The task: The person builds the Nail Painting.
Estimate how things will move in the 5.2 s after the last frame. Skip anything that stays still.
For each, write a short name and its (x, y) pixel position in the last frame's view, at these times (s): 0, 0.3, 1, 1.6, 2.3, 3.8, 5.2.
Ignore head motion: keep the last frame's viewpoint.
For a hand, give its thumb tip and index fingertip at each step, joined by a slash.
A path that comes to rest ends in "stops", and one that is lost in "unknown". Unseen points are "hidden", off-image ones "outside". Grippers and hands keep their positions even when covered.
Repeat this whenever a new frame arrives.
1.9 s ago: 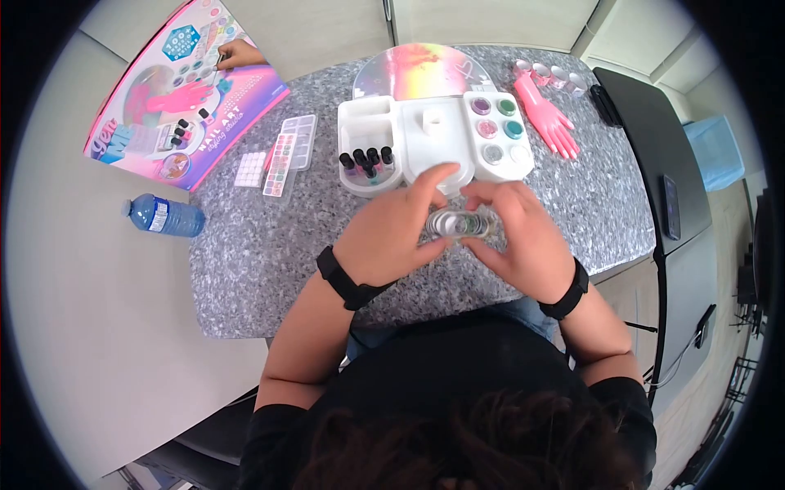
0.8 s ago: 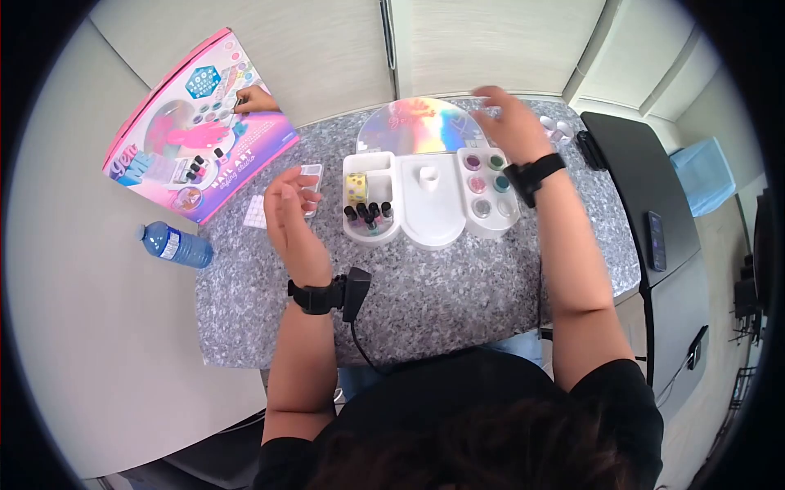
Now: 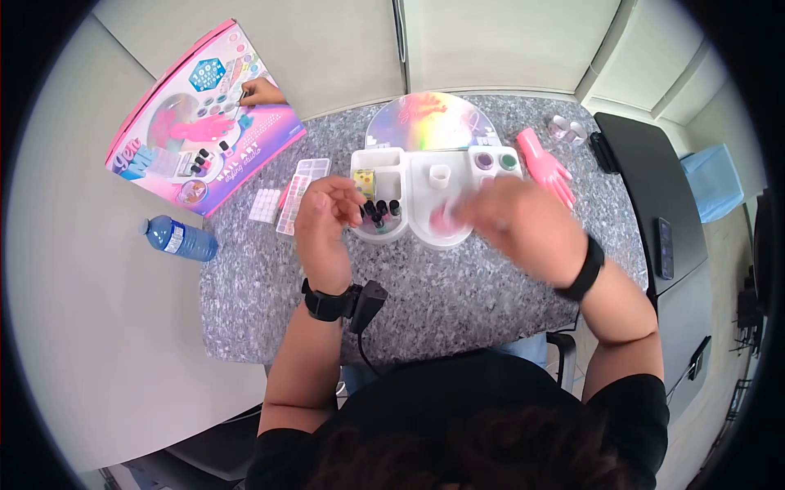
pink patterned foil roll: (444, 220) (437, 293) (439, 299) (434, 298) (435, 302) (443, 287) (456, 287)
translucent patterned foil roll: (457, 206) (454, 271) (450, 275) (447, 279) (444, 288) hidden hidden
translucent patterned foil roll: (558, 126) (558, 126) (558, 126) (558, 126) (558, 126) (558, 126) (521, 263)
left hand: (313, 190)/(345, 179) (374, 205)/(398, 199) (448, 280)/(441, 276) (438, 279)/(408, 269) (432, 293)/(404, 286) (427, 287)/(423, 271) (447, 280)/(457, 247)
right hand: (483, 221)/(465, 218) (458, 298)/(447, 290) (462, 304)/(452, 299) (456, 305)/(470, 294) (453, 315)/(464, 301) (451, 280)/(464, 270) (538, 282)/(535, 276)

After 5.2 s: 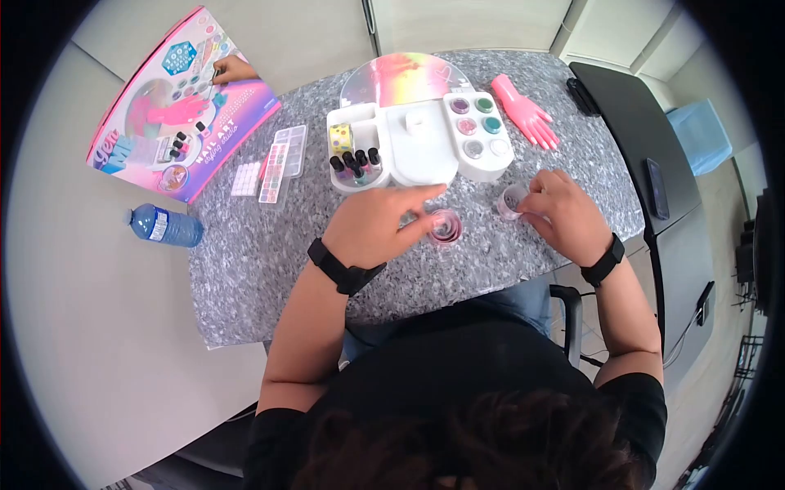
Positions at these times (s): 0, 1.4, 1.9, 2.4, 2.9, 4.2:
translucent patterned foil roll: (512, 202) (438, 233) (445, 234) (455, 234) (449, 235) hidden
translucent patterned foil roll: (544, 199) (544, 199) (544, 199) (544, 199) (544, 199) (493, 204)
left hand: (435, 221)/(442, 187) (424, 231)/(425, 222) (429, 230)/(428, 222) (444, 228)/(441, 219) (440, 233)/(435, 222) (439, 224)/(415, 208)
right hand: (531, 218)/(527, 212) (476, 241)/(461, 231) (473, 243)/(465, 228) (478, 245)/(470, 230) (469, 242)/(465, 233) (511, 218)/(515, 210)

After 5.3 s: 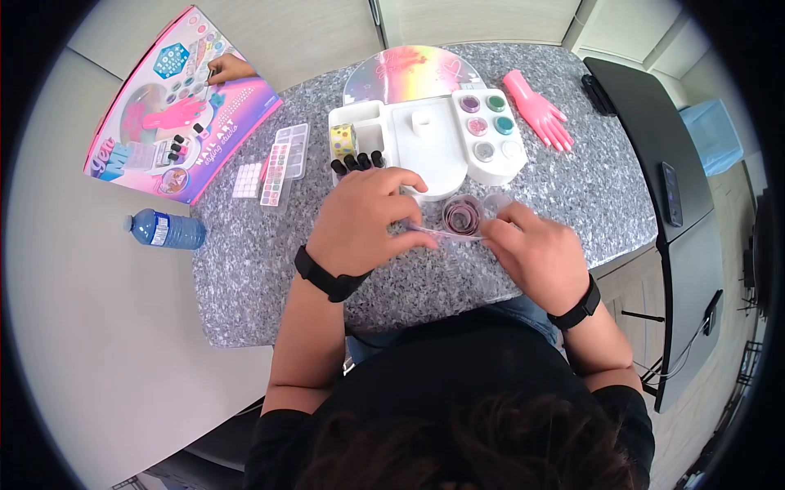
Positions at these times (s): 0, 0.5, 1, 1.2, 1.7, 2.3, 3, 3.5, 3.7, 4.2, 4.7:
pink patterned foil roll: (461, 217) (461, 217) (449, 223) (454, 225) (455, 224) (451, 234) (429, 197) (442, 218) (435, 218) (427, 197) (363, 116)
translucent patterned foil roll: (460, 236) (457, 239) (443, 249) (456, 248) (458, 250) hidden hidden hidden hidden hidden hidden
left hand: (427, 246)/(408, 220) (411, 228)/(418, 223) (439, 266)/(452, 214) (442, 262)/(453, 209) (444, 258)/(459, 198) (438, 258)/(466, 196) (425, 216)/(426, 141) (433, 239)/(457, 174) (426, 238)/(445, 165) (425, 217)/(431, 136) (360, 149)/(277, 90)
right hand: (495, 239)/(493, 230) (499, 226)/(487, 221) (487, 234)/(470, 227) (496, 225)/(477, 200) (475, 256)/(469, 186) (470, 255)/(472, 208) (448, 212)/(446, 182) (453, 237)/(452, 198) (457, 237)/(459, 202) (448, 213)/(452, 181) (374, 125)/(376, 97)

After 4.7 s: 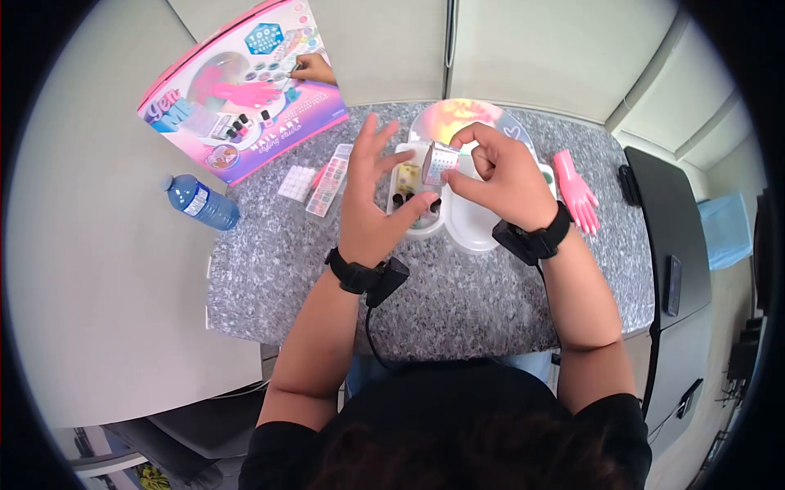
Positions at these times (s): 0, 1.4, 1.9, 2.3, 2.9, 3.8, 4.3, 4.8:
pink patterned foil roll: (442, 164) (435, 227) stops
white nail studio tray: (472, 205) (472, 205) (472, 205) (472, 205) (472, 205) (477, 199) (482, 229) (482, 231)
clear compartment case: (343, 163) (343, 163) (343, 163) (343, 163) (343, 163) (358, 167) (364, 149) (415, 142)
colorful nail sticker sheet: (328, 186) (328, 186) (328, 186) (328, 186) (341, 172) (361, 172) (371, 231) (371, 231)
left hand: (433, 194)/(373, 114) (368, 170)/(337, 143) (354, 165)/(335, 138) (369, 156)/(355, 136) (344, 180)/(323, 157) (366, 189)/(331, 167) (376, 176)/(337, 154) (408, 185)/(378, 137)
right hand: (450, 176)/(456, 151) (476, 172)/(482, 163) (485, 168)/(489, 161) (508, 157)/(512, 151) (526, 153)/(531, 154) (516, 191)/(516, 159) (514, 211)/(508, 177) (438, 147)/(439, 127)

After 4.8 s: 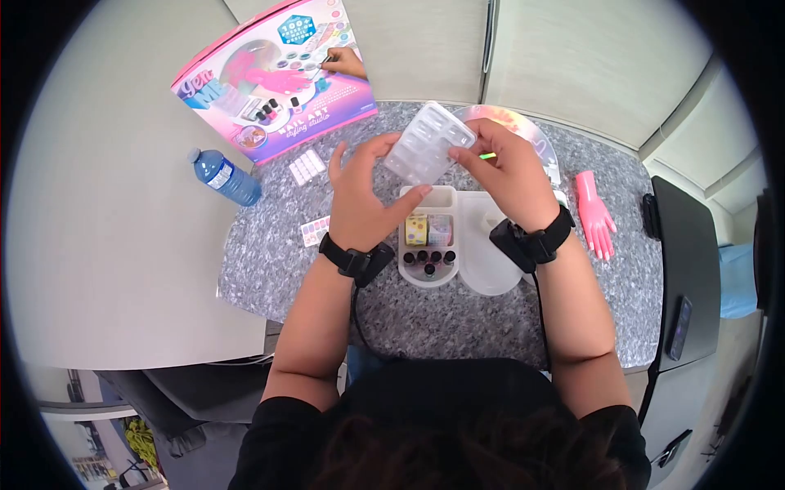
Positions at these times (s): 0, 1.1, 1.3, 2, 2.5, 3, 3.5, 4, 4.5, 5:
clear compartment case: (429, 145) (428, 181) stops
white adhesive tab sheet: (307, 167) (311, 166) (359, 151) (418, 183) (422, 197) (422, 197) hidden hidden hidden hidden
colorful nail sticker sheet: (316, 232) (316, 232) (316, 232) (316, 232) (316, 232) (316, 232) (316, 232) (316, 232) (316, 232) (346, 233)
clear plastic sheet: hidden (348, 195) (348, 195) (348, 195) (354, 184) (365, 153) (426, 180) (425, 189) hidden hidden
small pink nail tool: hidden (348, 180) (348, 180) (348, 180) (348, 180) (348, 180) (348, 180) (357, 172) (425, 208) (454, 194)
left hand: (420, 186)/(395, 136) (319, 174)/(295, 151) (345, 159)/(343, 130) (354, 180)/(333, 154) (358, 200)/(341, 168) (378, 164)/(347, 114) (346, 163)/(331, 145) (348, 183)/(341, 176) (346, 235)/(339, 210) (342, 243)/(331, 225)
right hand: (452, 151)/(457, 132) (460, 173)/(461, 120) (455, 180)/(450, 127) (441, 178)/(444, 171) (442, 180)/(444, 179) (433, 168)/(438, 153) (449, 177)/(445, 168) (437, 184)/(436, 175) (425, 203)/(421, 193) (451, 180)/(436, 169)

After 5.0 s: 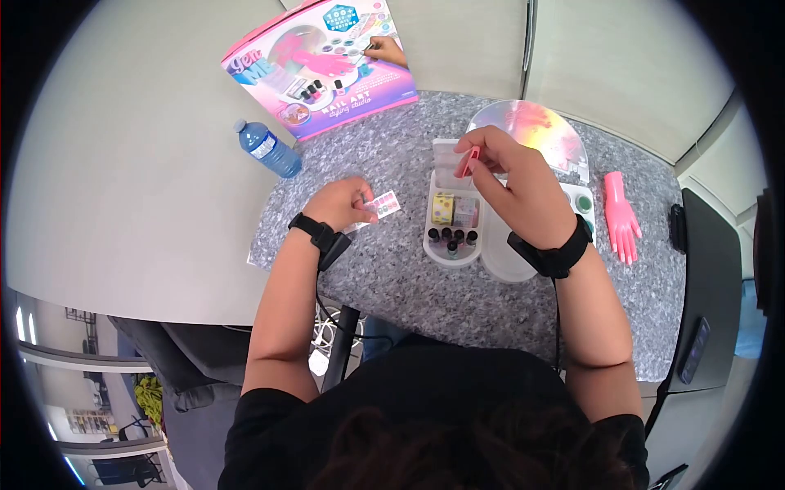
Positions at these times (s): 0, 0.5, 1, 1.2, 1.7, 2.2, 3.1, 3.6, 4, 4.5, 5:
colorful nail sticker sheet: (378, 208) (373, 218) (378, 227) (378, 227) (379, 229) (379, 206) (448, 171) (452, 165) stops
small pink nail tool: (467, 162) (473, 165) (470, 171) (472, 169) (470, 171) (483, 137) (472, 151) (472, 133) (466, 139) (470, 135) (464, 141)
small clear plastic sleeve: hidden (362, 206) (358, 214) (356, 217) (352, 224) (347, 204) (401, 131) (434, 138) (443, 153) (447, 142) (446, 151)
left hand: (373, 218)/(364, 201) (369, 215)/(361, 202) (372, 218)/(370, 212) (366, 211)/(367, 210) (373, 243)/(357, 218) (371, 218)/(356, 213) (391, 118)/(401, 106) (427, 140)/(424, 137) (437, 158)/(422, 158) (431, 151)/(412, 134) (431, 155)/(419, 144)
right hand: (475, 159)/(461, 148) (479, 160)/(467, 157) (476, 166)/(465, 162) (477, 164)/(466, 160) (476, 165)/(465, 163) (483, 158)/(470, 154) (460, 179)/(464, 178) (480, 146)/(469, 119) (468, 155)/(471, 136) (470, 150)/(481, 132) (467, 159)/(475, 141)

